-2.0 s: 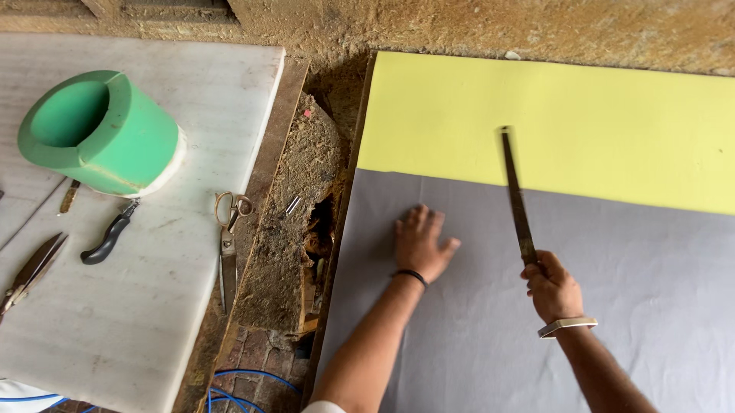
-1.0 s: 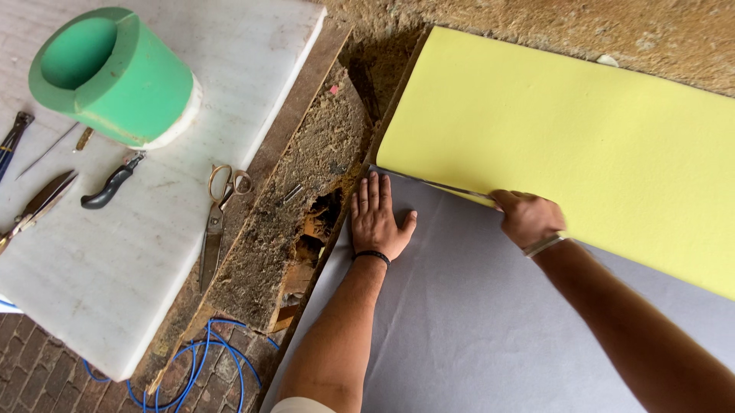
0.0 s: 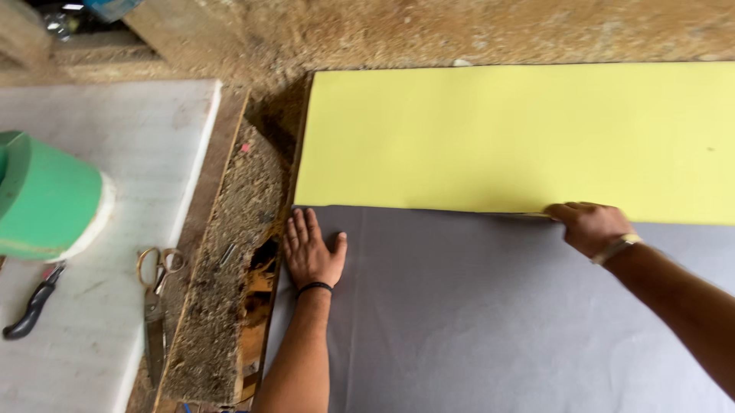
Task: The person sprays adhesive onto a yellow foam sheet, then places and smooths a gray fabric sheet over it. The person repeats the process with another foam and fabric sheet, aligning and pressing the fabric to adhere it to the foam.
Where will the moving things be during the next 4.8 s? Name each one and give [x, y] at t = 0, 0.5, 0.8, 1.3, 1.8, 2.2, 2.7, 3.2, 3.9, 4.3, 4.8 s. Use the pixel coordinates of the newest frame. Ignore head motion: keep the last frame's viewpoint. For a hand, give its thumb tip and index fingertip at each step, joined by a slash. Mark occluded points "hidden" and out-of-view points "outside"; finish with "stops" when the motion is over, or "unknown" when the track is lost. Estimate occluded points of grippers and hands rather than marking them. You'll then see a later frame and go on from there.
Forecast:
long metal saw blade: [494, 213] [533, 213] [570, 218] [714, 228] outside outside outside outside outside outside outside
left hand: [342, 232]/[306, 206] [445, 244]/[405, 219] [625, 286]/[591, 239] [623, 280]/[598, 236] [653, 271]/[616, 234] outside outside outside outside outside outside
right hand: [566, 214]/[542, 208] [602, 224]/[577, 213] [626, 222]/[605, 214] outside/[730, 222] outside outside outside outside outside outside outside

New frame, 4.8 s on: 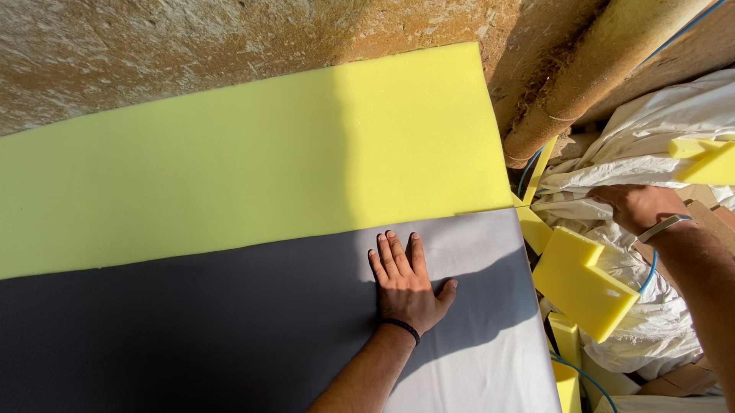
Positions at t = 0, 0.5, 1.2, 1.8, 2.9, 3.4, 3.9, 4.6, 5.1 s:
long metal saw blade: [534, 205] [583, 219] [383, 348] outside outside stops
gray fabric sheet: [218, 338] [218, 338] [218, 338] [218, 338] [218, 338] [218, 338] [218, 338] outside outside
left hand: [448, 280]/[409, 237] [458, 275]/[417, 228] outside outside outside outside outside outside outside
right hand: [622, 210]/[597, 195] [596, 288]/[591, 280] [382, 407]/[387, 398] outside [67, 391]/[94, 375] outside outside outside outside

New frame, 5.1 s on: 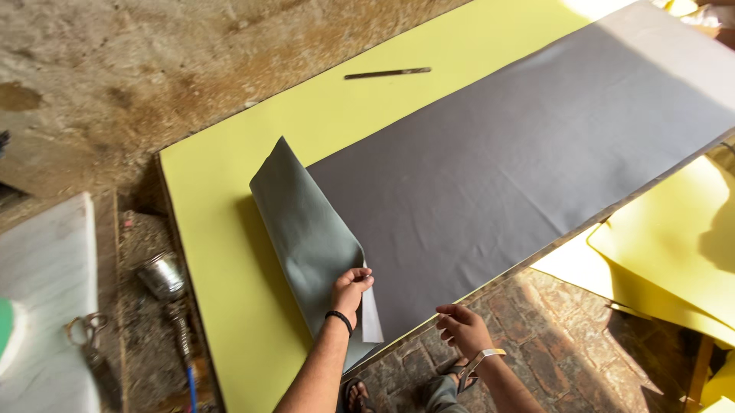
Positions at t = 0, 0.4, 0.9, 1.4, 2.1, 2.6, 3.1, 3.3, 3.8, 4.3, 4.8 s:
gray fabric sheet: [505, 172] [513, 172] [531, 161] [520, 167] [570, 152] [591, 150] [613, 115] [613, 122] [616, 125] [629, 117] [629, 95]
left hand: [371, 279]/[371, 274] [486, 235]/[485, 229] [580, 181]/[579, 179] [688, 133]/[675, 128] [620, 157]/[600, 139] [609, 167]/[581, 152] [618, 168]/[585, 150] [616, 156]/[582, 148] [582, 173]/[564, 183] [591, 188]/[569, 185] [576, 212]/[560, 210]
right hand: [443, 316]/[439, 312] [545, 271]/[537, 266] [569, 214]/[568, 198] [622, 133]/[622, 143] [734, 67]/[734, 71] [717, 100]/[727, 102] unknown

